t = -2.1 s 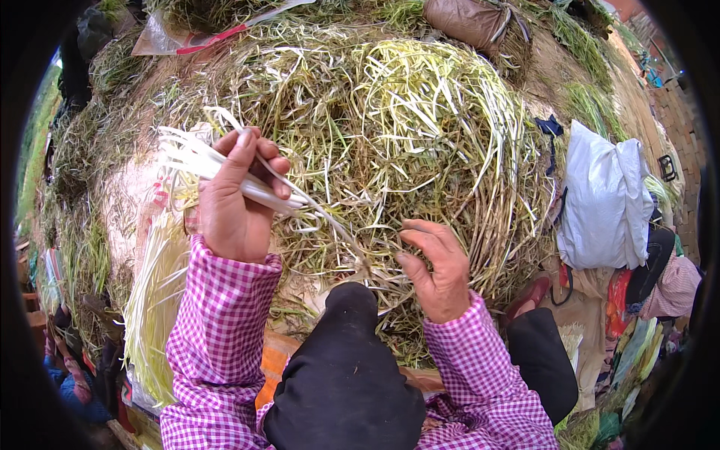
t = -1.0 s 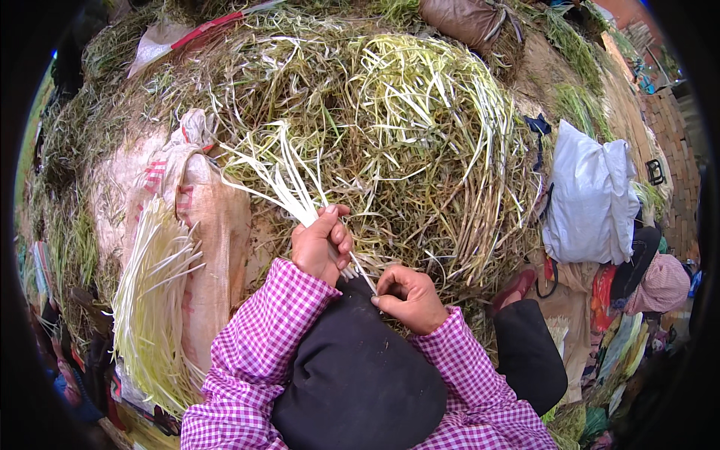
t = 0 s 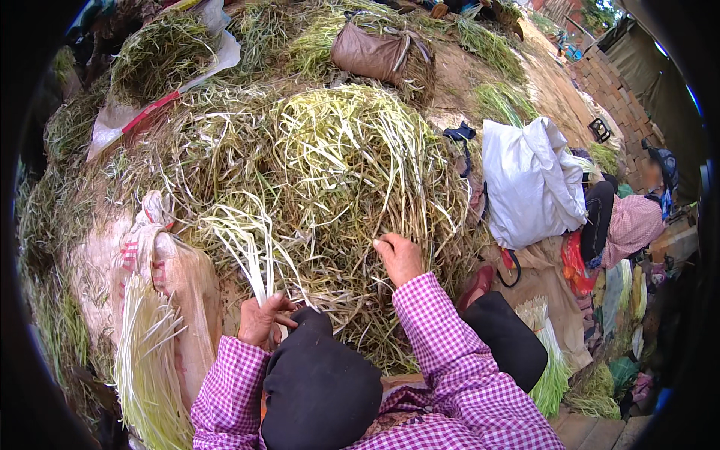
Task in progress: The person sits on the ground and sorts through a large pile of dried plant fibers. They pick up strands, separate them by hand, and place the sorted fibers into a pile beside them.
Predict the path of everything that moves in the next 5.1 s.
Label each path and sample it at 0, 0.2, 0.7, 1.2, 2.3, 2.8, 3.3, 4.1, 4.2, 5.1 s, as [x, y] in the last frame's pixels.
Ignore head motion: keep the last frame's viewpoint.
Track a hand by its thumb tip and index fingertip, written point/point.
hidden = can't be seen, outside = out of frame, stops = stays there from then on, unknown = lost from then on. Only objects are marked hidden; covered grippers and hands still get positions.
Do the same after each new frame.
bunch of white peeled stalks: [263, 287] [257, 286] [258, 274] [261, 273] [318, 212] [267, 236] [278, 254] [243, 259] [248, 257] [247, 250]
long pale stalk: hidden hidden [432, 185] [423, 194] [368, 212] [301, 227] [304, 244] [274, 270] [277, 270] [275, 260]
left hand: [277, 291]/[285, 302] [276, 290]/[280, 296] [278, 274]/[283, 273] [278, 275]/[283, 273] [341, 222]/[338, 217] [288, 241]/[287, 234] [298, 258]/[301, 255] [263, 259]/[262, 257] [265, 259]/[262, 257] [262, 246]/[269, 245]
right hand: [376, 242]/[380, 250] [380, 215]/[384, 216] [439, 193]/[423, 196] [407, 214]/[411, 202] [370, 237]/[368, 234] [402, 198]/[405, 182] [318, 243]/[310, 250] [325, 310]/[326, 308] [332, 319]/[333, 316] [297, 288]/[304, 284]

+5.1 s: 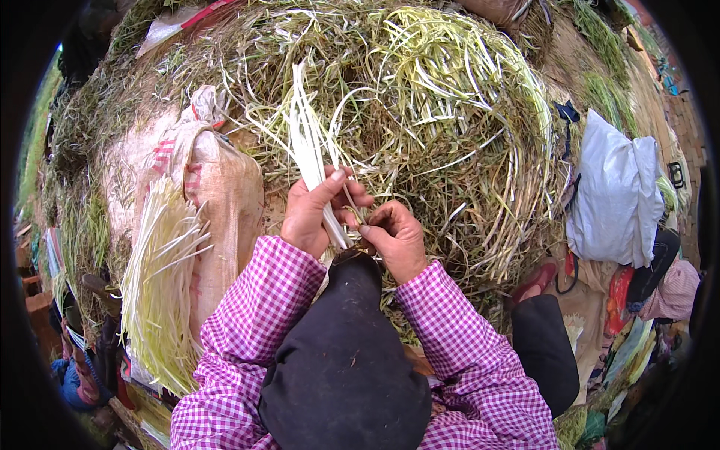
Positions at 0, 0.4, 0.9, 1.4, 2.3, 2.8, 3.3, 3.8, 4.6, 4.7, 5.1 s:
bunch of white peeled stalks: [312, 169] [263, 152] [287, 149] [293, 139] [341, 215] [325, 174] [330, 178] [335, 183] [364, 200] [361, 199] [307, 177]
long pale stalk: [345, 189] [300, 186] [329, 169] [349, 174] [366, 240] hidden hidden hidden hidden hidden hidden
long pale stalk: hidden hidden hidden hidden hidden [535, 156] [554, 134] [541, 161] [411, 202] [406, 204] [351, 173]
left hand: [334, 167]/[342, 168] [280, 144]/[286, 148] [313, 142]/[319, 144] [319, 134]/[327, 134] [363, 220]/[377, 214] [351, 172]/[364, 174] unknown
right hand: [364, 230]/[374, 227] [401, 292]/[407, 288] [395, 238]/[388, 229] [412, 227]/[406, 218] [375, 265]/[365, 263] [516, 165]/[517, 160] [557, 144]/[555, 146] [543, 176]/[526, 172] [413, 209]/[405, 207] [410, 212]/[405, 207] [421, 252]/[423, 253]

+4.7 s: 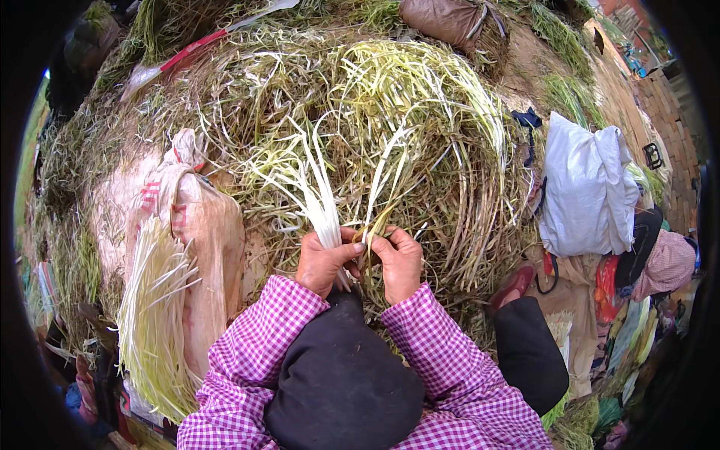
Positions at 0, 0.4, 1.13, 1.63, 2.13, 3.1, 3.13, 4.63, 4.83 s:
bunch of white peeled stalks: [327, 228] [278, 212] [319, 210] [266, 226] [265, 212] [278, 254] [278, 253] [327, 211] [325, 215]
long pale stalk: [368, 228] [319, 205] [373, 210] [454, 222] [290, 223] hidden hidden hidden hidden
left hand: [360, 243]/[358, 236] [315, 217]/[311, 209] [350, 212]/[348, 206] [294, 237]/[294, 227] [282, 207]/[293, 204] [301, 256]/[314, 241] [301, 261]/[316, 245] [362, 228]/[360, 218] [359, 230]/[357, 225]
right hand: [373, 235]/[368, 231] [393, 272]/[395, 273] [374, 235]/[374, 228] [456, 209]/[448, 212] [325, 242]/[313, 251] [328, 294]/[326, 288] [330, 299]/[327, 293] [365, 256]/[362, 251] [363, 257]/[360, 254]

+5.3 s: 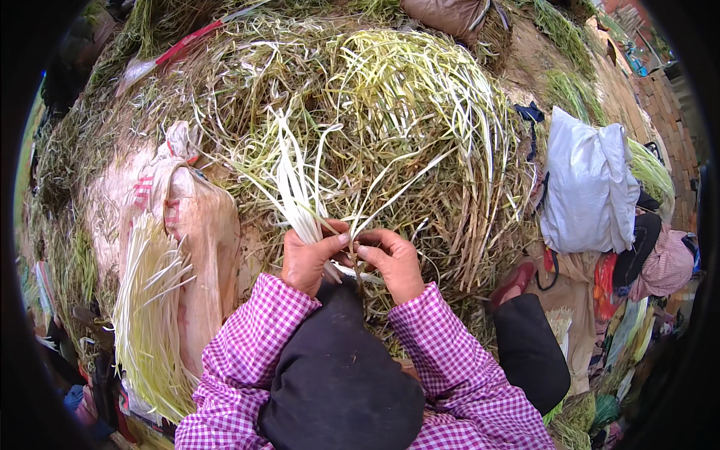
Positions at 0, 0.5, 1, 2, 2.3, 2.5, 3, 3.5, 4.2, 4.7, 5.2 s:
bunch of white peeled stalks: [306, 225] [284, 219] [313, 219] [319, 229] [236, 207] [216, 208] [198, 199] [287, 236] [289, 235] [293, 231] [370, 181]
long pale stalk: [353, 233] [331, 224] [360, 226] [355, 191] [291, 232] [271, 236] [267, 224] hidden hidden hidden hidden
long pale stalk: hidden hidden hidden hidden hidden hidden hidden hidden [515, 181] [505, 179] [417, 197]
left hand: [346, 236]/[345, 227] [327, 226]/[323, 218] [343, 231]/[339, 219] [348, 237]/[353, 230] [258, 196]/[273, 195] [237, 196]/[250, 196] [217, 179]/[232, 176] [309, 235]/[317, 231] [313, 241]/[323, 241] [319, 239]/[328, 238] [402, 201]/[397, 191]
right hand: [364, 247]/[360, 241] [361, 267]/[364, 266] [360, 230]/[355, 227] [355, 197]/[358, 192] [332, 248]/[321, 257] [362, 256]/[358, 266] [363, 266]/[367, 250] [332, 281]/[334, 283] [513, 186]/[514, 182] [508, 190]/[503, 185] [408, 229]/[413, 219]

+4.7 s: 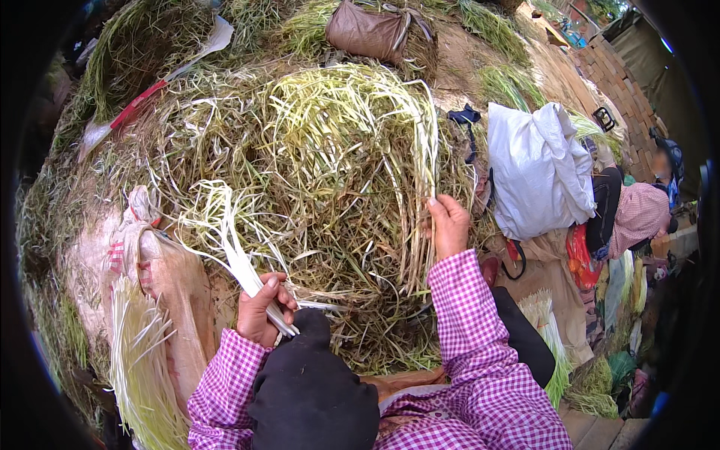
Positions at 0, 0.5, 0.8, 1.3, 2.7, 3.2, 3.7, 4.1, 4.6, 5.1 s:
bunch of white peeled stalks: [248, 276] [305, 219] [294, 231] [296, 248] [296, 243] [312, 241] [256, 251] [239, 256] [279, 252] [231, 257]
long pale stalk: [432, 189] [352, 224] [331, 226] [334, 245] [375, 235] [355, 236] [415, 227] [424, 217] [315, 239] [258, 249]
left hand: [270, 279]/[279, 276] [337, 231]/[332, 223] [326, 243]/[322, 238] [324, 262]/[325, 258] [321, 256]/[323, 249] [340, 256]/[339, 253] [282, 249]/[280, 247] [263, 266]/[263, 256] [312, 260]/[314, 253] [262, 255]/[264, 244]
right hand: [436, 198]/[431, 195] [350, 255]/[353, 245] [369, 240]/[373, 228] [338, 254]/[335, 251] [375, 237]/[376, 232] [356, 240]/[358, 240] [427, 220]/[425, 221] [432, 210]/[430, 211] [337, 231]/[338, 224] [356, 252]/[351, 252]

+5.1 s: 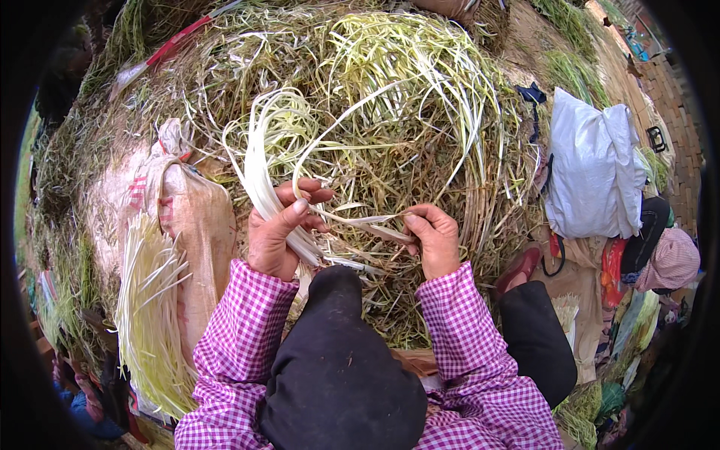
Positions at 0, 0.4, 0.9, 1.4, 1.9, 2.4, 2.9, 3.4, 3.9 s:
bunch of white peeled stalks: [266, 199] [256, 194] [163, 176] [279, 210] [288, 201] [299, 185] [305, 187] [306, 183] [316, 189]
long pale stalk: [299, 193] [284, 185] [219, 186] [313, 242] hidden hidden hidden hidden hidden
long pale stalk: hidden hidden hidden hidden [451, 146] [346, 175] [351, 176] [461, 189] [432, 153]
left hand: [305, 202]/[309, 188] [284, 190]/[284, 179] [177, 157]/[180, 156] [297, 200]/[309, 204] [318, 206]/[323, 208] [340, 192]/[332, 178] [345, 197]/[342, 182] [328, 206]/[329, 197] [351, 202]/[355, 187]
right hand: [410, 214]/[405, 212] [390, 223]/[401, 193] [389, 244]/[391, 247] [335, 260]/[334, 263] [443, 159]/[442, 155] [369, 220]/[373, 203] [401, 218]/[409, 198] [467, 185]/[462, 177] [426, 157]/[422, 153]

